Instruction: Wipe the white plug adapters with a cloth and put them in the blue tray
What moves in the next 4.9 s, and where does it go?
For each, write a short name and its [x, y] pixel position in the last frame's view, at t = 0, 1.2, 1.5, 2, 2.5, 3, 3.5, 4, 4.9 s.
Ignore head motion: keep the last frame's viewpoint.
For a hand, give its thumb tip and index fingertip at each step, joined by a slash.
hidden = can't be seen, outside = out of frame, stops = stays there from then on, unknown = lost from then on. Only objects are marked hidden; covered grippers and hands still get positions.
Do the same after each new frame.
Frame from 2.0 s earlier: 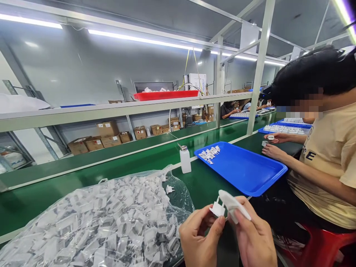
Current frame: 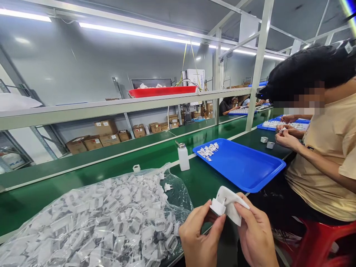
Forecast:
white cloth: [231, 203] [219, 200] [222, 199] [233, 188] [236, 187] [231, 198] [227, 204] [260, 198] [217, 205]
white plug adapter: [217, 207] [213, 205] [212, 204] [216, 191] [218, 192] [217, 201] [214, 207] [230, 167] [232, 171]
left hand: [220, 215]/[214, 202] [208, 201]/[214, 205] [216, 202]/[214, 199] [222, 192]/[221, 185] [226, 192]/[224, 183] [224, 205]/[217, 196] [216, 206]/[221, 212] [233, 170]/[232, 167] [187, 184]/[182, 179]
right hand: [233, 203]/[228, 198] [223, 206]/[215, 195] [221, 200]/[212, 200] [236, 189]/[228, 185] [240, 185]/[232, 184] [231, 197]/[225, 194] [225, 206]/[217, 200] [264, 199]/[260, 201] [222, 198]/[215, 197]

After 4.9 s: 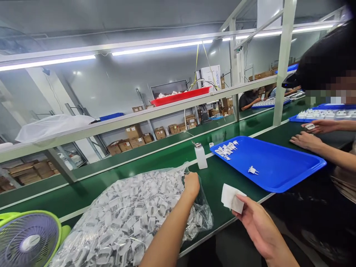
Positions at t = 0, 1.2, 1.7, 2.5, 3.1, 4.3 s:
white cloth: [233, 198] [230, 191] [230, 198] [229, 194] [266, 194] [240, 192]
white plug adapter: hidden [227, 194] [227, 194] [227, 195] [229, 194] [214, 192]
left hand: [205, 180]/[200, 175] [225, 195]/[229, 191] [222, 197]/[229, 196] [221, 198]/[230, 197] [228, 196]/[228, 187] [211, 195]/[207, 188]
right hand: [237, 193]/[230, 192] [236, 194]/[225, 187] [235, 206]/[222, 195] [232, 200]/[224, 198] [265, 190]/[264, 200] [239, 198]/[233, 189]

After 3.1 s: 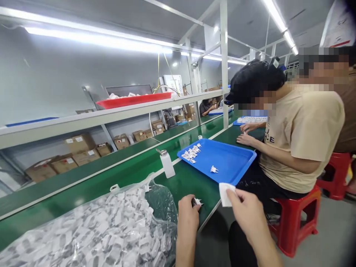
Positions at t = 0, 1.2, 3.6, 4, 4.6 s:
white cloth: [226, 194] [205, 202] hidden [204, 209] [201, 208]
white plug adapter: [197, 202] [177, 210] [188, 209] [191, 214] [190, 208]
left hand: [196, 205]/[196, 196] [177, 215]/[172, 207] [187, 210]/[190, 206] [192, 211]/[195, 206] [192, 207]/[194, 206]
right hand: [225, 191]/[226, 201] [205, 210]/[199, 200] unknown

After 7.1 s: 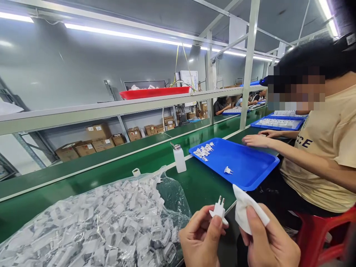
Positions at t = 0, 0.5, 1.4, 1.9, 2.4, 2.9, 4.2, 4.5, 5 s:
white cloth: [246, 208] [235, 216] [254, 206] [236, 211] [230, 208] [230, 210] [250, 203] [234, 212] [240, 205]
white plug adapter: [219, 212] [216, 213] [225, 215] [226, 216] [223, 216] [222, 215] [217, 213] [217, 215] [219, 217]
left hand: [219, 214]/[214, 207] [213, 207]/[219, 209] [231, 222]/[218, 208] [229, 223]/[221, 212] [225, 222]/[222, 212] [220, 220]/[229, 219] [221, 221]/[212, 208] [217, 215]/[217, 208] [222, 225]/[214, 210]
right hand: [247, 210]/[236, 207] [234, 212]/[224, 211] [254, 206]/[246, 203] [238, 222]/[224, 211] [233, 226]/[223, 204] [235, 228]/[223, 204] [252, 207]/[250, 226] [235, 216]/[224, 205] [240, 205]/[231, 199]

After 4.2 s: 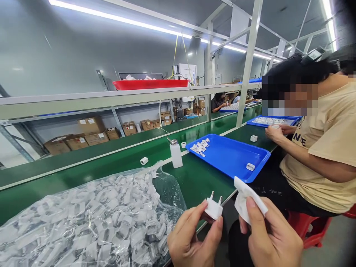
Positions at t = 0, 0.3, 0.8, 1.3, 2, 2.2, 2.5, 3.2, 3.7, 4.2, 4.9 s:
white cloth: [246, 199] [230, 207] [235, 200] [223, 203] [215, 197] [221, 195] [248, 177] [242, 167] [217, 171] [216, 174] [216, 182]
white plug adapter: [213, 208] [213, 210] [214, 212] [215, 208] [204, 198] [211, 198] [215, 168] [227, 163] stops
left hand: [217, 216]/[208, 203] [214, 211]/[213, 203] [218, 220]/[210, 205] [215, 210]/[210, 202] [200, 198]/[204, 196] [212, 195]/[211, 193] [222, 165]/[215, 161] [225, 155]/[233, 163] [210, 162]/[211, 170] [212, 167]/[213, 172] [216, 175]/[222, 184]
right hand: [248, 203]/[245, 220] [231, 212]/[221, 200] [236, 200]/[227, 194] [223, 199]/[213, 197] [215, 205]/[206, 195] [219, 196]/[212, 197] [250, 174]/[249, 184] [243, 159]/[235, 162] [223, 166]/[224, 158] [217, 181]/[220, 186] [216, 179]/[217, 185]

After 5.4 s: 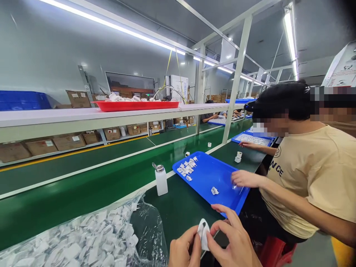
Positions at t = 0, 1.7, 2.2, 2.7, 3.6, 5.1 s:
white cloth: [204, 234] [193, 229] [185, 201] [180, 186] [179, 188] [183, 186]
left hand: [204, 231]/[207, 229] [192, 226]/[187, 227] unknown
right hand: [211, 231]/[212, 237] [199, 223]/[195, 224] unknown

